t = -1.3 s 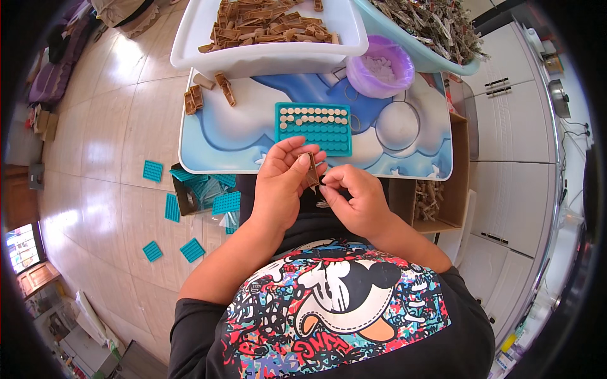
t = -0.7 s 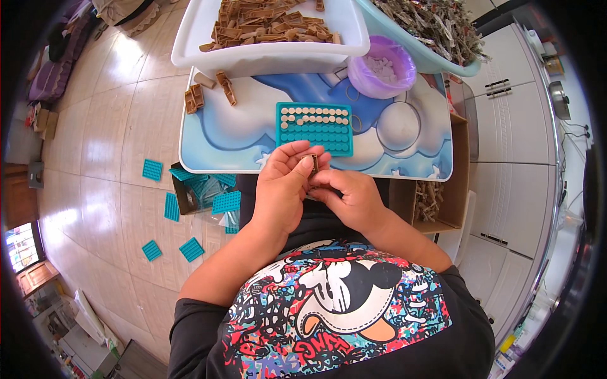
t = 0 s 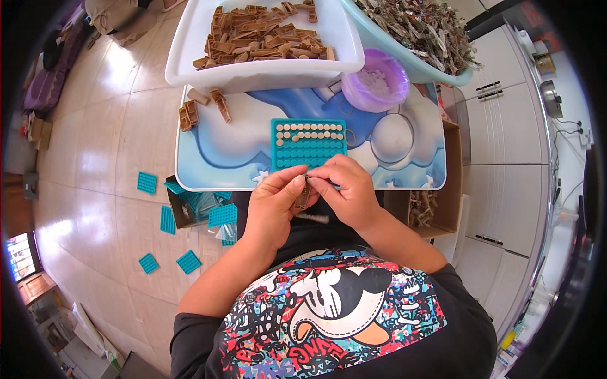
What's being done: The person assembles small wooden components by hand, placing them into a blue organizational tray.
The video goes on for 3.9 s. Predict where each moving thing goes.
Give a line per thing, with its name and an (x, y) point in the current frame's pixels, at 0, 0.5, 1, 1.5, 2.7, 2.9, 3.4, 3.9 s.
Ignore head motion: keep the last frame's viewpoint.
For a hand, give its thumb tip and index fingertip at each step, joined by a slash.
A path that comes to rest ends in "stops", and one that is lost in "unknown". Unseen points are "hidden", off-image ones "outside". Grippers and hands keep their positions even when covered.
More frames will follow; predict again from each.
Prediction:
brown plastic housing: (304, 192) (274, 180) (275, 176) (276, 173) (275, 175) (275, 177) stops
small silver button cell: (295, 138) (294, 139) (270, 166) (273, 165) hidden hidden hidden hidden
small silver button cell: (279, 142) (279, 142) (279, 142) hidden (273, 166) (273, 167) hidden hidden
left hand: (296, 177)/(301, 167) (269, 170)/(275, 160) stops
right hand: (315, 180)/(316, 175) (305, 144)/(304, 136) (284, 168)/(284, 161) (290, 143)/(285, 136) (282, 163)/(285, 157) (281, 165)/(282, 159) (279, 167)/(280, 163) (278, 170)/(277, 164)

